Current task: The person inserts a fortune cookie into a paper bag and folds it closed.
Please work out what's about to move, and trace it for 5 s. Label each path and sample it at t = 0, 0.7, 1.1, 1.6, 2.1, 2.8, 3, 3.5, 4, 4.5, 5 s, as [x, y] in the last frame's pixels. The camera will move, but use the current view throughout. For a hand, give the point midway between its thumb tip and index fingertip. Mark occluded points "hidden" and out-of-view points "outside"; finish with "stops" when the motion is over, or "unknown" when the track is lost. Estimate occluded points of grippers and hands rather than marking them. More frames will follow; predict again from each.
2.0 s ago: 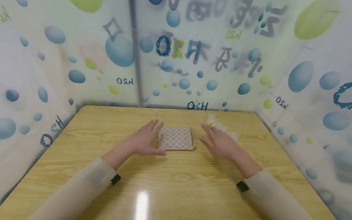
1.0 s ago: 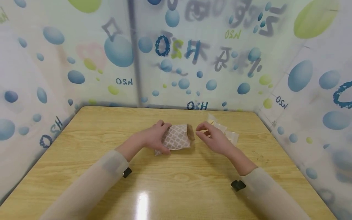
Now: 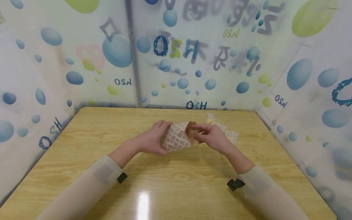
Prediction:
wrapped fortune cookie: [232, 137] [232, 137] [232, 137] [232, 137] [232, 137] [232, 137] [232, 137] [232, 137] [228, 142] [230, 145] [222, 141]
right hand: [190, 131] [190, 131] [191, 133] [192, 134] [192, 135] [194, 134] [203, 132] [228, 134] [226, 139] [228, 143] [219, 135]

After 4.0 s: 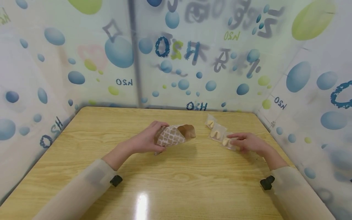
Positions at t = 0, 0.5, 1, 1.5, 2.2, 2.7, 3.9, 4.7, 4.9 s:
wrapped fortune cookie: [229, 142] [230, 145] [223, 142] [206, 136] [196, 133] [192, 133] [189, 130] hidden hidden
right hand: [226, 140] [228, 144] [219, 136] [203, 130] [194, 127] [192, 130] [190, 130] [217, 128] [215, 130]

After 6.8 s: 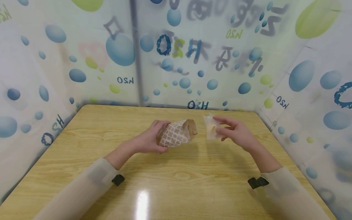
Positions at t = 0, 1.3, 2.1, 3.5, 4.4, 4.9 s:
wrapped fortune cookie: [213, 129] [194, 133] [191, 131] hidden hidden hidden
right hand: [212, 124] [192, 130] [194, 128] [189, 133] [213, 120] [209, 119]

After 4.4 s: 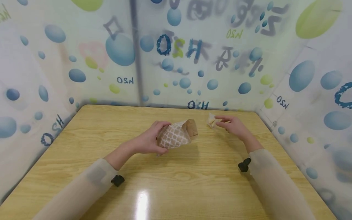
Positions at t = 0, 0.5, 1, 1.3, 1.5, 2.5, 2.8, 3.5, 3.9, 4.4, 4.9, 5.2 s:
wrapped fortune cookie: [212, 122] [211, 121] [209, 127] [209, 132] [210, 135] [214, 134] [214, 133] [209, 130] [200, 133] [195, 133] [195, 133] [193, 131]
right hand: [213, 120] [209, 120] [206, 128] [206, 133] [206, 135] [209, 131] [209, 130] [206, 127] [197, 129] [193, 129] [191, 129] [198, 127]

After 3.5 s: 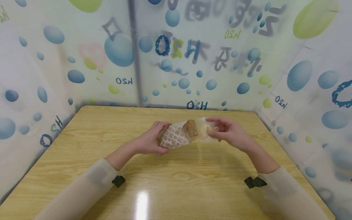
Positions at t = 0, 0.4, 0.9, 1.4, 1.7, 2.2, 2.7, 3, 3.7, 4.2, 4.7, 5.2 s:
patterned brown paper bag: [177, 135] [176, 136] [177, 138] [178, 137] [176, 136] [176, 136] [176, 137] [176, 135] [176, 137] [176, 137] [177, 135] [179, 128]
wrapped fortune cookie: [207, 130] [198, 133] [193, 133] [193, 132] [191, 131] [191, 131] [191, 132] [190, 131] hidden hidden hidden hidden
right hand: [205, 127] [196, 129] [192, 129] [190, 129] [197, 127] [197, 128] [193, 130] [194, 129] [189, 132] [187, 133] [189, 133] [188, 128]

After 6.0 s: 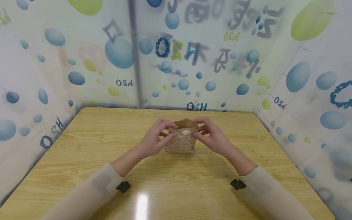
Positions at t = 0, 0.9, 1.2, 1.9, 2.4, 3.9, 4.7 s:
patterned brown paper bag: [181, 139] [181, 142] [180, 143] [181, 143] [181, 144] [181, 146] [181, 147]
right hand: [189, 128] [190, 133] [189, 136] [188, 132] [188, 135] [188, 137] [183, 136]

